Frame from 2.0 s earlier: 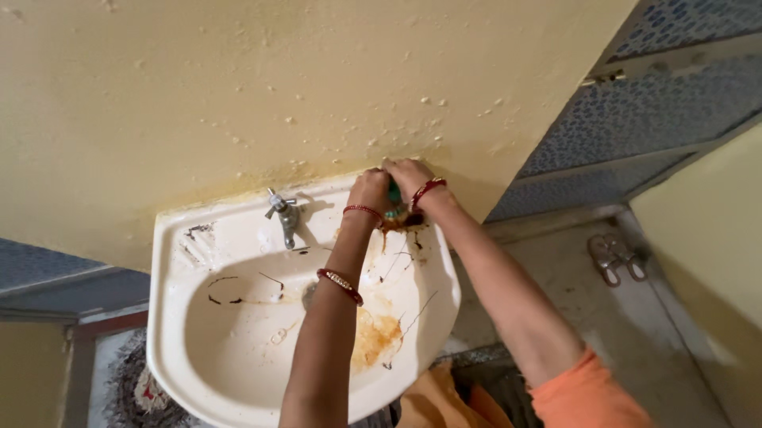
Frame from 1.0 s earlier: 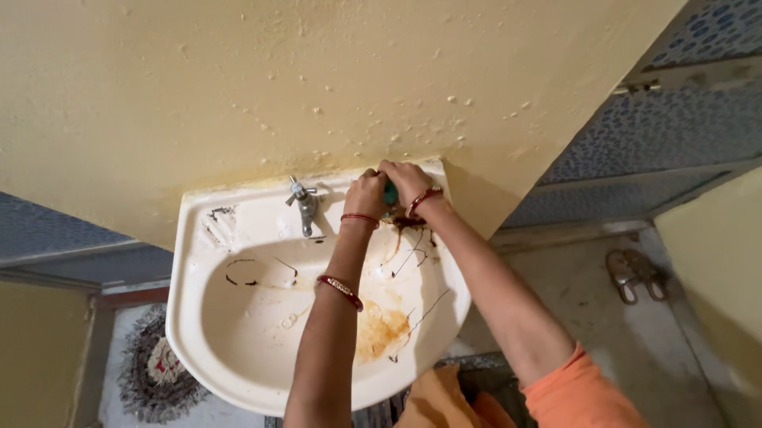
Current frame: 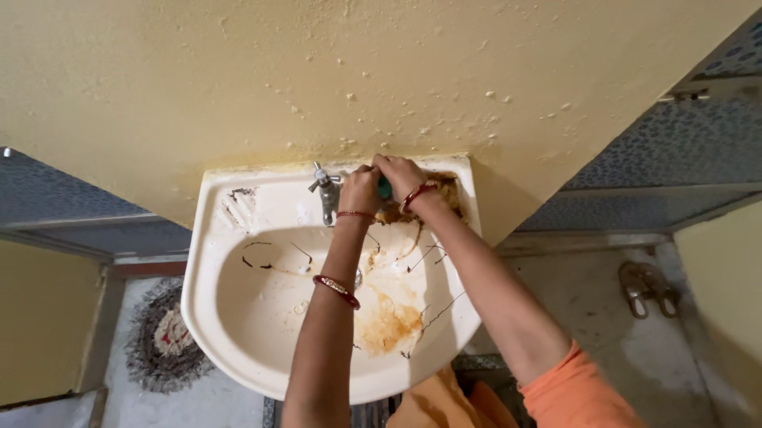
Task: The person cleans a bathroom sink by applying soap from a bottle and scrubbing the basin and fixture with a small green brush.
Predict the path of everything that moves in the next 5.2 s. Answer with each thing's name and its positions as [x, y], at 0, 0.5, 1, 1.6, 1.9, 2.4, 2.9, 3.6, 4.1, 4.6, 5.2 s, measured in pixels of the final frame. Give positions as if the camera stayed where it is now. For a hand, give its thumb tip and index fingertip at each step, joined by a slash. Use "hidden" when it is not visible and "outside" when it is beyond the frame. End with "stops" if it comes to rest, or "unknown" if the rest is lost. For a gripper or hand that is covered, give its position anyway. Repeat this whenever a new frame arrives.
small green scrub brush: [385, 191] [385, 193] [382, 192] [394, 196] [410, 189] [422, 186] [435, 191] [439, 183] [443, 191] [442, 202] [443, 201]
left hand: [385, 194]/[379, 175] [389, 198]/[379, 179] [387, 205]/[381, 169] [398, 213]/[395, 173] [407, 200]/[407, 164] [421, 194]/[413, 171] [437, 201]/[429, 177] [447, 192]/[438, 160] [448, 205]/[441, 173] [444, 215]/[438, 182] [449, 209]/[439, 175]
right hand: [384, 191]/[380, 166] [390, 191]/[380, 171] [398, 191]/[386, 164] [394, 214]/[383, 163] [413, 204]/[405, 168] [424, 200]/[424, 180] [442, 203]/[447, 190] [451, 186]/[444, 165] [448, 206]/[446, 172] [448, 219]/[451, 193] [446, 213]/[441, 186]

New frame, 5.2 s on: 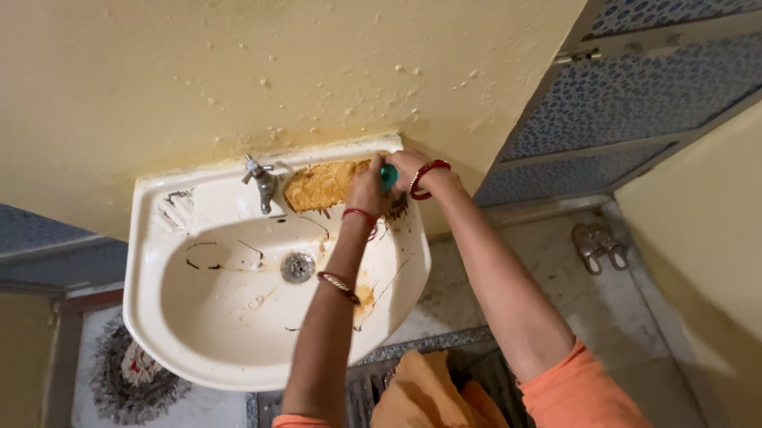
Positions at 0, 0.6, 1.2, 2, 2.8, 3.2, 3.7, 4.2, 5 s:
small green scrub brush: [389, 183] [402, 208] [401, 198] [381, 178] [332, 189] [339, 192] [369, 203] [384, 201] [407, 247]
left hand: [396, 190]/[380, 158] [410, 222]/[397, 191] [407, 209]/[397, 182] [391, 181]/[377, 158] [339, 195]/[320, 177] [346, 201]/[328, 180] [379, 204]/[361, 190] [392, 207]/[374, 186] [415, 254]/[401, 226]
right hand: [395, 195]/[386, 170] [413, 227]/[414, 199] [411, 217]/[409, 192] [391, 191]/[396, 168] [343, 201]/[336, 179] [351, 207]/[347, 183] [381, 217]/[373, 193] [394, 215]/[384, 188] [414, 261]/[420, 236]

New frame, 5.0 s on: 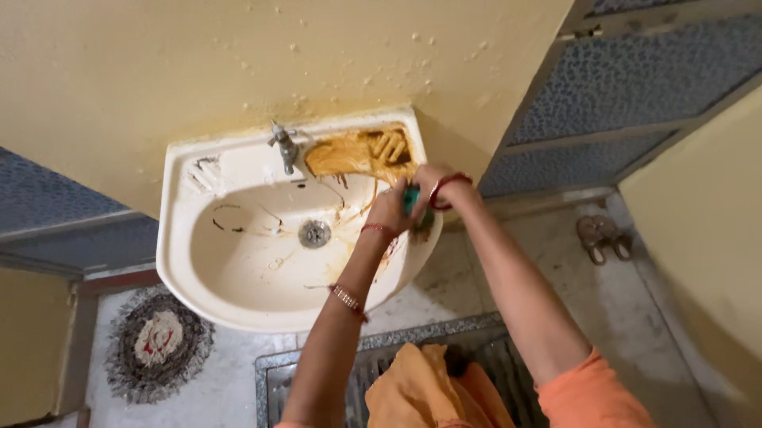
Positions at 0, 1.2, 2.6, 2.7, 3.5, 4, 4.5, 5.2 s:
small green scrub brush: [413, 204] [407, 223] [371, 239] [379, 251] [361, 259] [359, 270] [364, 274] [360, 241]
left hand: [420, 212]/[408, 184] [413, 226]/[394, 200] [380, 229]/[359, 226] [386, 247]/[367, 230] [368, 260]/[353, 240] [371, 271]/[351, 261] [377, 274]/[360, 265] [376, 249]/[359, 238]
right hand: [419, 218]/[425, 196] [415, 233]/[411, 211] [381, 229]/[374, 217] [381, 230]/[377, 218] [364, 251]/[368, 247] [366, 259]/[371, 252] [376, 266]/[381, 257] [366, 238]/[369, 231]

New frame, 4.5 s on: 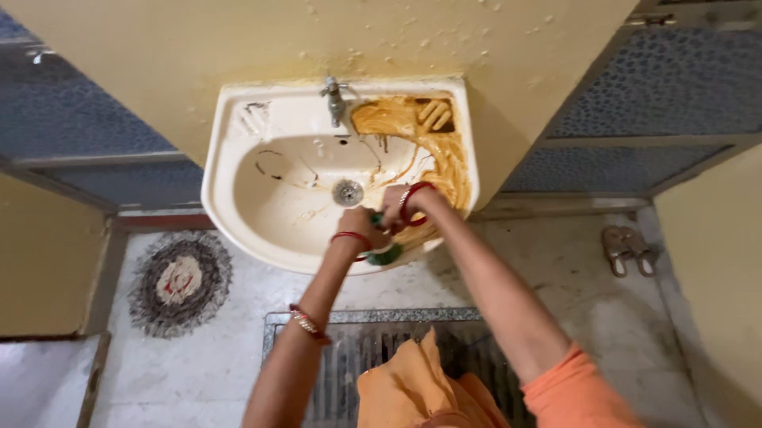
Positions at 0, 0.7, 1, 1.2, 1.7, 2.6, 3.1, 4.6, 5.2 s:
small green scrub brush: [380, 237] [375, 209] [381, 229] [366, 196] [375, 171] [388, 153] [355, 158] [371, 98] [286, 103]
left hand: [393, 237]/[377, 229] [392, 217]/[376, 206] [387, 223]/[368, 216] [384, 211]/[367, 199] [399, 185]/[379, 169] [399, 173]/[385, 145] [367, 178]/[355, 150] [383, 117]/[364, 94] [307, 115]/[284, 93]
right hand: [392, 230]/[397, 224] [381, 206]/[385, 201] [376, 206]/[382, 198] [368, 193]/[371, 187] [382, 164]/[386, 163] [400, 156]/[398, 156] [362, 156]/[362, 158] [378, 105]/[374, 102] [292, 102]/[297, 96]

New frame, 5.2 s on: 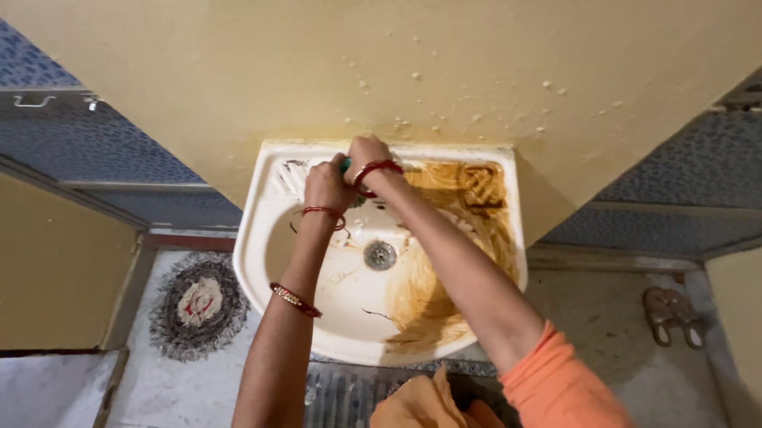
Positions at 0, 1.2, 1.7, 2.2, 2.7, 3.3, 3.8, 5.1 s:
small green scrub brush: [349, 174] [313, 161] [311, 154] [320, 168] [347, 170] [363, 165] [345, 154] [294, 192]
left hand: [367, 188]/[348, 165] [327, 176]/[305, 154] [328, 165]/[309, 145] [338, 171]/[319, 148] [360, 185]/[345, 156] [379, 170]/[363, 153] [361, 167]/[340, 148] [312, 209]/[293, 184]
right hand: [354, 172]/[360, 167] [321, 161]/[320, 155] [317, 158]/[319, 150] [324, 158]/[329, 148] [352, 166]/[360, 156] [371, 163]/[377, 152] [350, 160]/[353, 153] [298, 192]/[307, 184]

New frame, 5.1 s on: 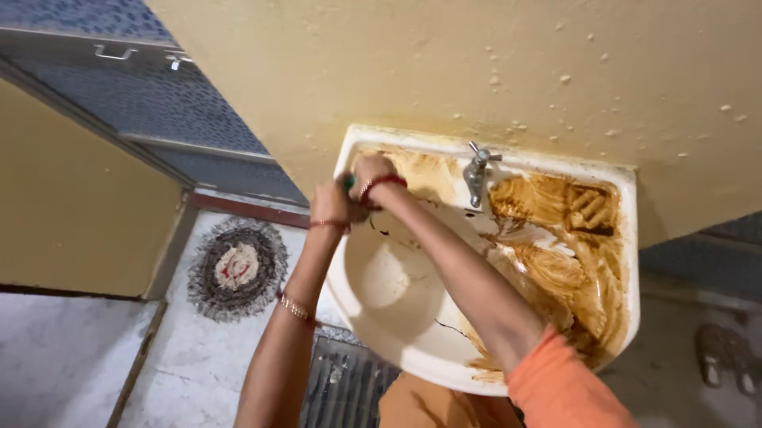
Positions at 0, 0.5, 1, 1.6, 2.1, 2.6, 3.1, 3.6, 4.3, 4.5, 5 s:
small green scrub brush: [351, 191] [351, 209] [341, 234] [334, 246] [338, 258] [324, 226] [366, 173] [396, 165] [419, 175] [412, 160] [409, 160]
left hand: [370, 212]/[350, 183] [353, 211]/[347, 199] [345, 249]/[335, 230] [337, 254]/[325, 232] [336, 264]/[327, 241] [329, 237]/[316, 211] [387, 188]/[365, 153] [412, 176]/[393, 140] [437, 193]/[421, 157] [423, 170]/[410, 138] [426, 172]/[408, 145]
right hand: [355, 191]/[364, 183] [357, 213]/[354, 206] [350, 238]/[345, 228] [338, 252]/[336, 243] [334, 255]/[335, 249] [329, 229]/[325, 220] [371, 174]/[373, 162] [405, 157]/[405, 146] [422, 153]/[425, 152] [420, 153]/[422, 146] [417, 165]/[420, 157]

